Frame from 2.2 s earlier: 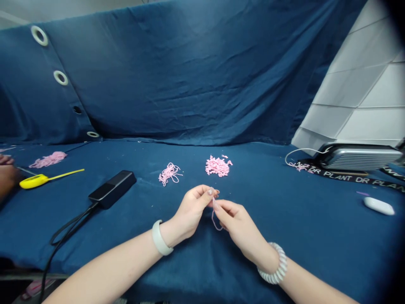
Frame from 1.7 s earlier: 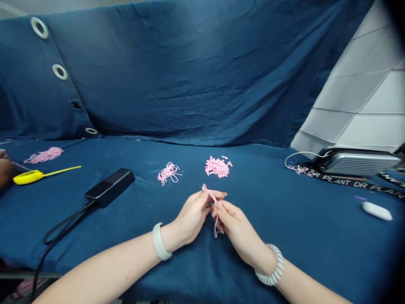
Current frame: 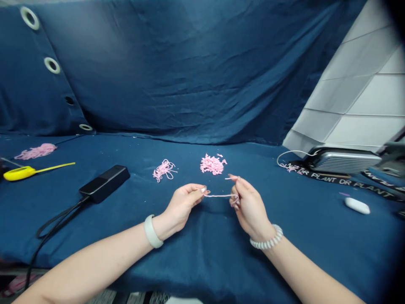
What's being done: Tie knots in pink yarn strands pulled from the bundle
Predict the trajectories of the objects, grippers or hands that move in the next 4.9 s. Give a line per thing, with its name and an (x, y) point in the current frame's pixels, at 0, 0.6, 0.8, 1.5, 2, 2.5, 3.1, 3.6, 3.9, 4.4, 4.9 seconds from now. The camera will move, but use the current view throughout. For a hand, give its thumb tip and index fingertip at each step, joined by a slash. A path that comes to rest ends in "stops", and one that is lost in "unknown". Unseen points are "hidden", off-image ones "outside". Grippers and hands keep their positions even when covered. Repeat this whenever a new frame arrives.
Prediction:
pink yarn strand: (220, 196) (217, 197) (210, 210) (208, 214) (207, 216) (212, 200) (213, 200) (212, 213) (226, 206) (225, 204) (212, 211)
left hand: (207, 189)/(206, 189) (205, 186)/(205, 185) (208, 190)/(209, 190) (209, 193)/(213, 192) (212, 194)/(212, 205) (210, 191)/(211, 197) (216, 200)/(215, 209) (218, 203)/(219, 212) (223, 214)/(223, 218) (219, 212)/(219, 220) (211, 194)/(212, 201)
right hand: (235, 178)/(230, 178) (234, 178)/(231, 179) (218, 188)/(213, 195) (214, 195)/(212, 205) (208, 195)/(211, 216) (212, 192)/(214, 197) (213, 192)/(213, 202) (215, 193)/(215, 203) (236, 178)/(238, 183) (233, 179)/(235, 184) (219, 186)/(219, 195)

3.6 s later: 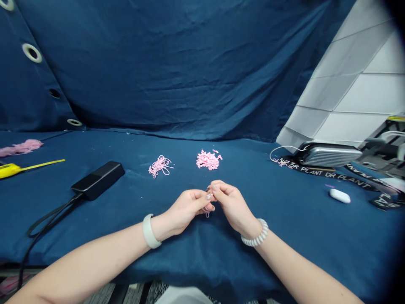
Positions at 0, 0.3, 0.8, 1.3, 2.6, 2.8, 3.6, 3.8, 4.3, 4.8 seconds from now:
pink yarn strand: (208, 206) (221, 198) (221, 197) (209, 203) (206, 202) (207, 202) (206, 208) (207, 209) (211, 195) (211, 197)
left hand: (214, 196)/(214, 205) (219, 206)/(219, 211) (215, 204)/(215, 212) (207, 187)/(208, 194) (213, 194)/(209, 185) (213, 196)/(207, 185) (214, 197)/(209, 191) (216, 203)/(212, 206) (214, 200)/(212, 208) (210, 203)/(212, 208)
right hand: (211, 186)/(211, 197) (231, 172)/(233, 177) (228, 173)/(230, 178) (215, 180)/(215, 189) (211, 188)/(207, 195) (208, 190)/(205, 198) (207, 194)/(209, 201) (210, 191)/(210, 199) (214, 187)/(216, 195) (212, 185)/(216, 197)

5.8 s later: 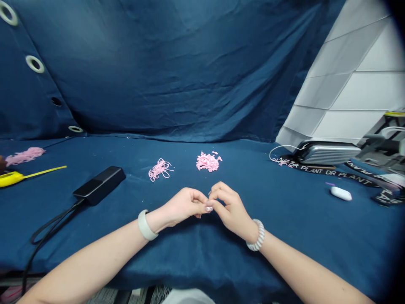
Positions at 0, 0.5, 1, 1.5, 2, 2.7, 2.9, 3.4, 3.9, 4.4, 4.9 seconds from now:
pink yarn strand: (209, 203) (212, 206) (208, 197) (206, 195) (206, 195) (210, 204) (209, 204) (209, 203) (209, 206) (206, 198) (201, 190)
left hand: (215, 210)/(210, 209) (217, 207)/(212, 208) (209, 195)/(206, 198) (207, 193)/(204, 196) (207, 193)/(202, 198) (212, 201)/(209, 205) (211, 201)/(209, 205) (211, 200)/(209, 204) (212, 201)/(208, 205) (208, 195)/(206, 199) (201, 188)/(197, 187)
right hand: (209, 200)/(211, 206) (210, 190)/(213, 212) (210, 194)/(212, 203) (212, 199)/(207, 203) (215, 196)/(208, 192) (213, 205)/(205, 208) (213, 204)/(205, 207) (210, 203)/(204, 206) (210, 205)/(203, 210) (214, 199)/(205, 198) (214, 197)/(203, 194)

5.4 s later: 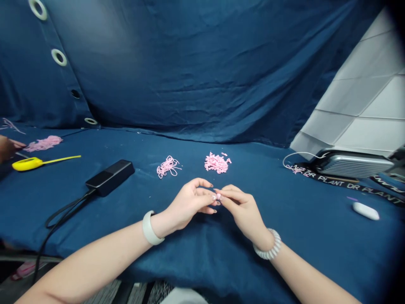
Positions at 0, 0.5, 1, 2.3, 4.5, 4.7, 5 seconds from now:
pink yarn strand: hidden hidden hidden hidden (173, 161) (191, 146) (207, 170)
left hand: (218, 197)/(211, 188) (217, 196)/(212, 189) (217, 197)/(212, 188) (207, 191)/(208, 187) unknown
right hand: (218, 197)/(212, 195) (219, 196)/(213, 194) (218, 197)/(212, 194) (222, 195)/(221, 203) (176, 156)/(177, 161) (192, 139)/(192, 148) (205, 164)/(211, 171)

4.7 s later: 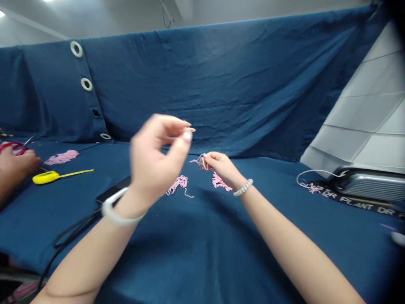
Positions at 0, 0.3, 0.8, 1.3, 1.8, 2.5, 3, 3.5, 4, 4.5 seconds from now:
pink yarn strand: (202, 162) (218, 188) (233, 211) (246, 220) (240, 210) (225, 218) (230, 213) (227, 241) (240, 230) (225, 240)
left hand: (187, 140)/(183, 129) (214, 192)/(216, 196) (230, 212)/(225, 220) (233, 225)/(230, 234) (231, 219)/(229, 228) (210, 196)/(208, 200) (218, 203)/(218, 197) (226, 213)/(222, 216) (229, 220)/(223, 228) (227, 218)/(223, 221)
right hand: (203, 156)/(203, 165) (216, 182)/(222, 190) (241, 198)/(243, 213) (264, 188)/(270, 204) (253, 192)/(249, 199) (233, 214)/(233, 222) (250, 206)/(252, 210) (292, 248)/(289, 277) (254, 201)/(254, 192) (233, 214)/(232, 217)

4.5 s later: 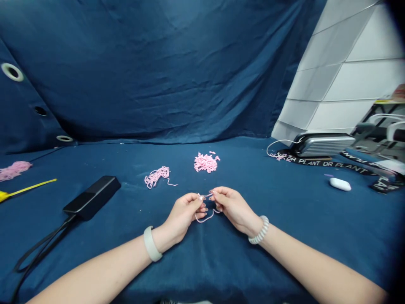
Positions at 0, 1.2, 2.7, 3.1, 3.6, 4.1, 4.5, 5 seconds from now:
pink yarn strand: (206, 217) (210, 222) (201, 204) (198, 207) (207, 214) (208, 216) (209, 222) (205, 231)
left hand: (206, 198)/(204, 201) (208, 201)/(205, 203) (197, 190)/(193, 194) (193, 188)/(189, 196) (204, 195)/(200, 202) (211, 201)/(206, 209) (216, 210)/(212, 220) (218, 219)/(210, 230)
right hand: (212, 193)/(212, 196) (210, 193)/(213, 202) (198, 212)/(199, 220) (198, 213)/(200, 225) (211, 201)/(224, 215) (214, 204)/(215, 211) (209, 206)/(211, 212) (206, 215)/(203, 220)

